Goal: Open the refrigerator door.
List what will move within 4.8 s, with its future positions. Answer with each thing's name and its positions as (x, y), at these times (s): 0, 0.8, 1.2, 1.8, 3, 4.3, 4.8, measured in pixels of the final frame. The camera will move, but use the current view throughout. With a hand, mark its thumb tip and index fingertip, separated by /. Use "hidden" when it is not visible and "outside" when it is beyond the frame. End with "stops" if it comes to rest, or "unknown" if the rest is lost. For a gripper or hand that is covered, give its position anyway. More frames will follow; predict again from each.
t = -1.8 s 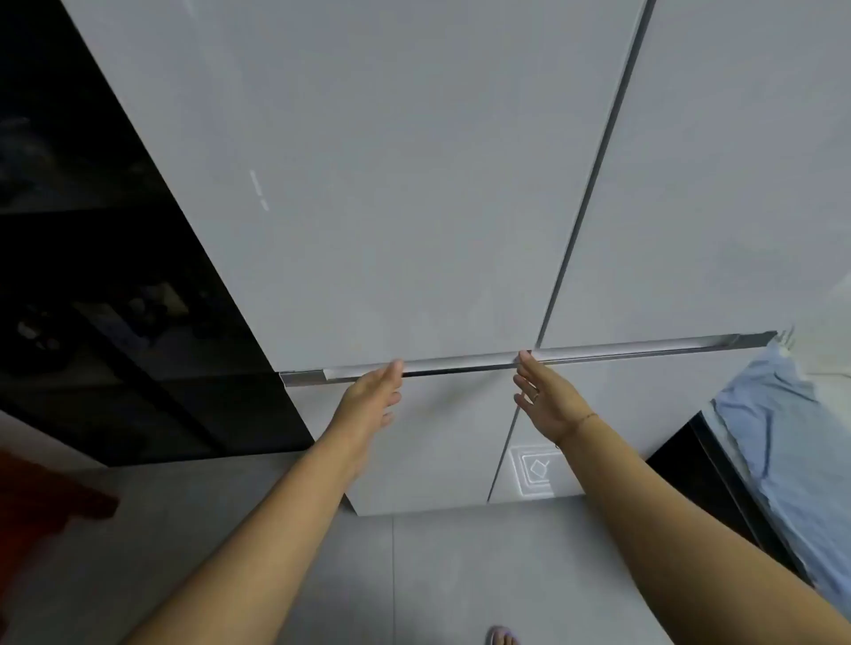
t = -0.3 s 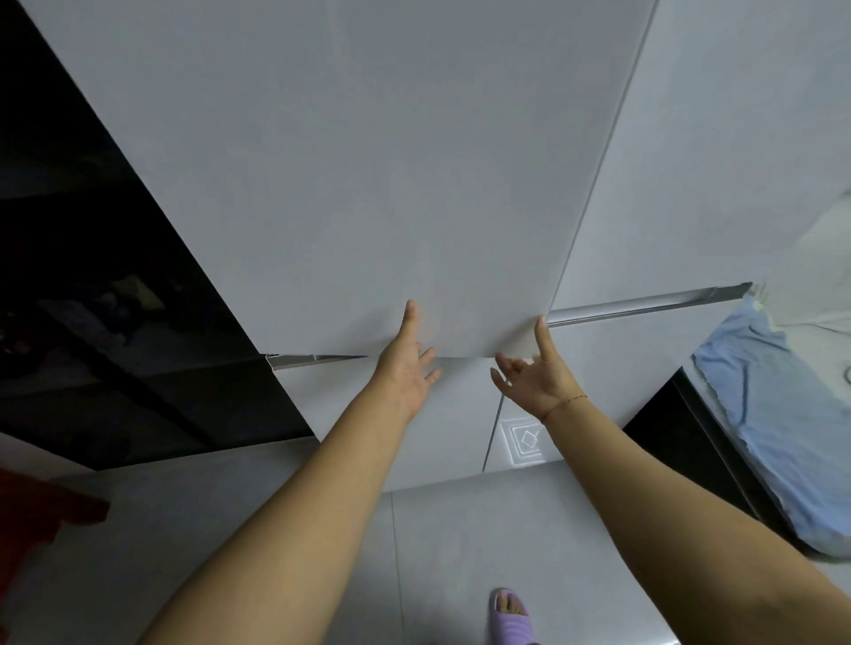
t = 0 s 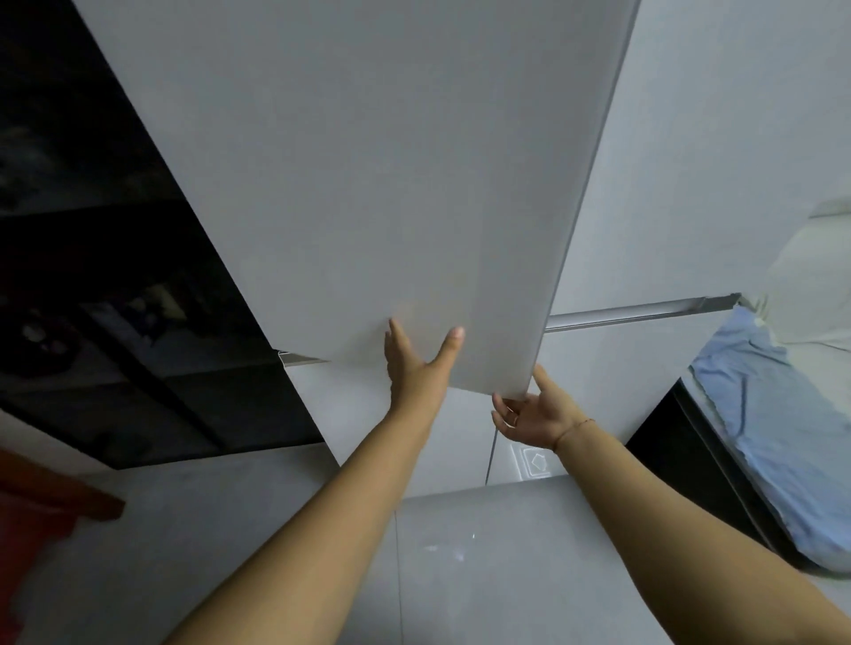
white upper refrigerator door: (386, 180) (341, 270) (80, 350) outside (226, 303) stops
white upper refrigerator door: (718, 153) (718, 153) (718, 153) (718, 153) (718, 153) (700, 116) (798, 152)
left hand: (459, 327)/(392, 313) (429, 486)/(331, 430) (157, 644)/(105, 591) outside (303, 491)/(262, 514) (571, 208)/(541, 206) (625, 260)/(622, 268)
right hand: (525, 354)/(497, 380) (458, 515)/(441, 457) outside/(285, 603) outside/(29, 626) (403, 453)/(418, 392) (585, 279)/(553, 304) (710, 362)/(651, 378)

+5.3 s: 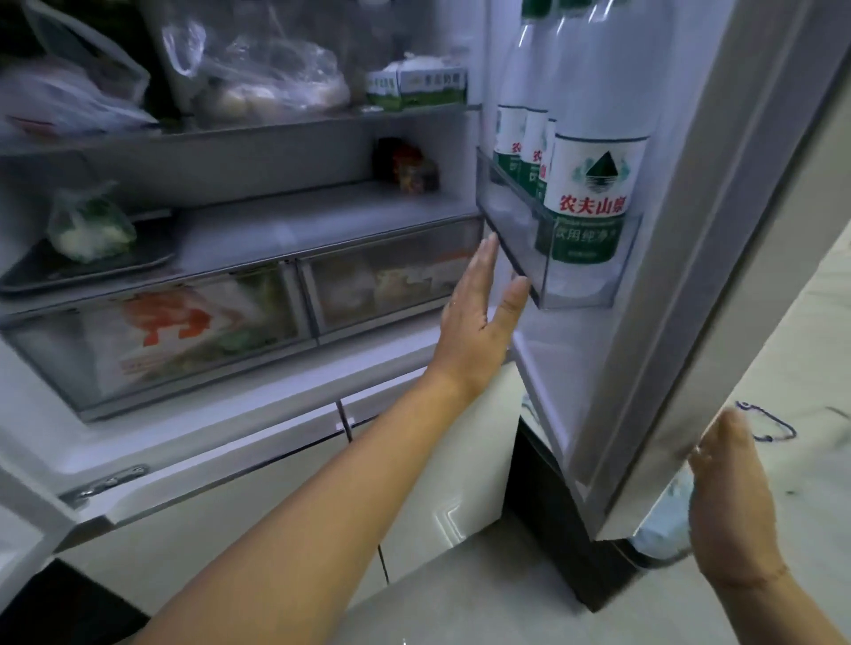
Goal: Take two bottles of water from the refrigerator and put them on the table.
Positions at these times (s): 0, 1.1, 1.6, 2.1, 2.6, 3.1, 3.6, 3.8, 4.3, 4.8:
white upper refrigerator door: (665, 226) (753, 56) (780, 38) (780, 38) (780, 38) (780, 38) (780, 38) (780, 38) hidden hidden
green-capped water bottle: (596, 153) (596, 153) (596, 153) outside outside outside (522, 210) (425, 312) (207, 521) outside
green-capped water bottle: (558, 133) (558, 133) (558, 133) (817, 74) outside outside (419, 239) (296, 357) outside hidden
left hand: (534, 271)/(493, 229) (677, 181)/(670, 140) (786, 115)/(740, 84) (815, 109)/(739, 89) (824, 99)/(769, 68) outside (466, 264)/(404, 209) (338, 397)/(259, 338) outside unknown
right hand: (712, 400)/(663, 390) outside (819, 121)/outside (806, 132)/outside (818, 106)/outside (814, 1)/outside (497, 262)/(521, 188) (388, 397)/(419, 308) outside unknown

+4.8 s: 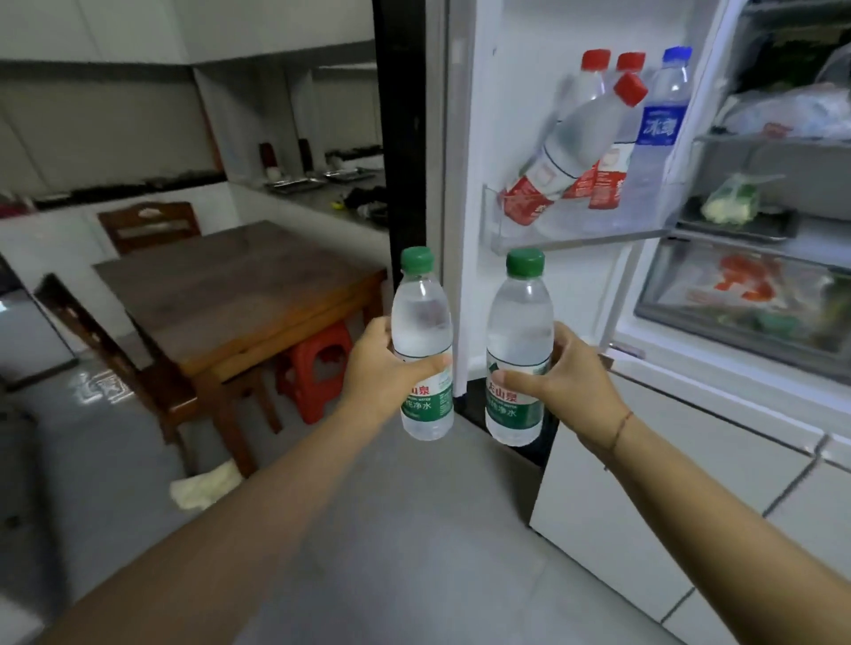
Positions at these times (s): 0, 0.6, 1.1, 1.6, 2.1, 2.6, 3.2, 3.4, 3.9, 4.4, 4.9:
green-capped water bottle: (519, 348) (330, 266) (315, 235) (319, 209) (322, 213) (328, 225) stops
green-capped water bottle: (423, 346) (262, 272) (276, 237) (285, 214) (292, 215) (305, 224) (311, 230) stops
left hand: (449, 357)/(416, 327) (279, 277)/(259, 257) (286, 240)/(271, 230) (293, 216)/(285, 206) (299, 211)/(290, 211) (312, 224)/(303, 219) (317, 230)/(310, 225) (318, 228)/(308, 221) (316, 227)/(296, 223) (312, 230)/(305, 221) (327, 241)/(323, 230)
right hand: (494, 378)/(518, 333) (304, 280)/(326, 255) (298, 243)/(311, 227) (306, 217)/(316, 202) (312, 216)/(321, 204) (320, 225)/(326, 220) (320, 228)/(325, 227) (322, 230)/(325, 224) (323, 228)/(332, 216) (320, 233)/(335, 222) (334, 244)/(353, 228)

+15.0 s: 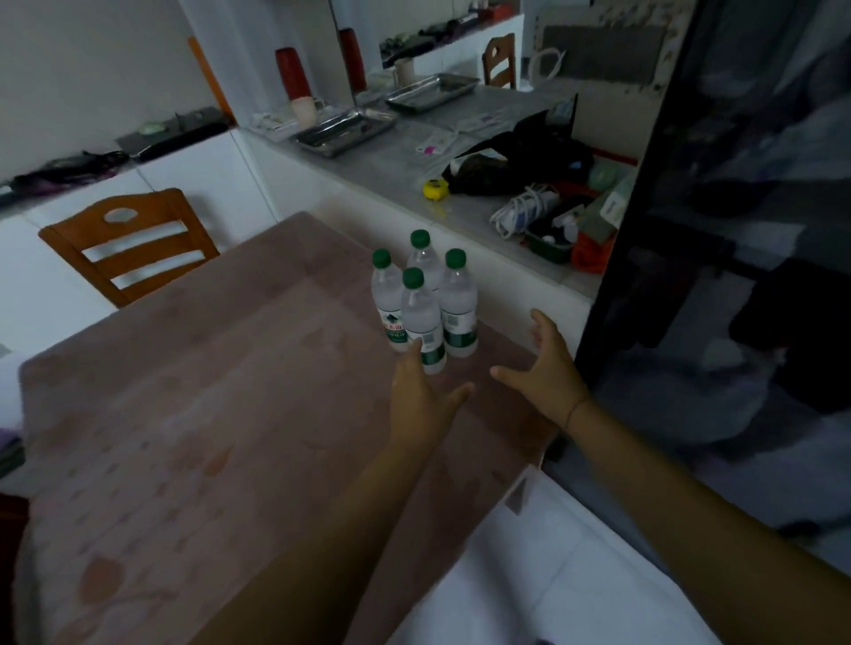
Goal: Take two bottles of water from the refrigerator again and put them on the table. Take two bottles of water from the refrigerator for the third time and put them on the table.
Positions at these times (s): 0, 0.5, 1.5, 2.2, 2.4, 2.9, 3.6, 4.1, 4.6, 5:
left hand: (474, 387)/(423, 340) (463, 607)/(425, 499) unknown
right hand: (488, 368)/(533, 310) (534, 621)/(635, 541) unknown

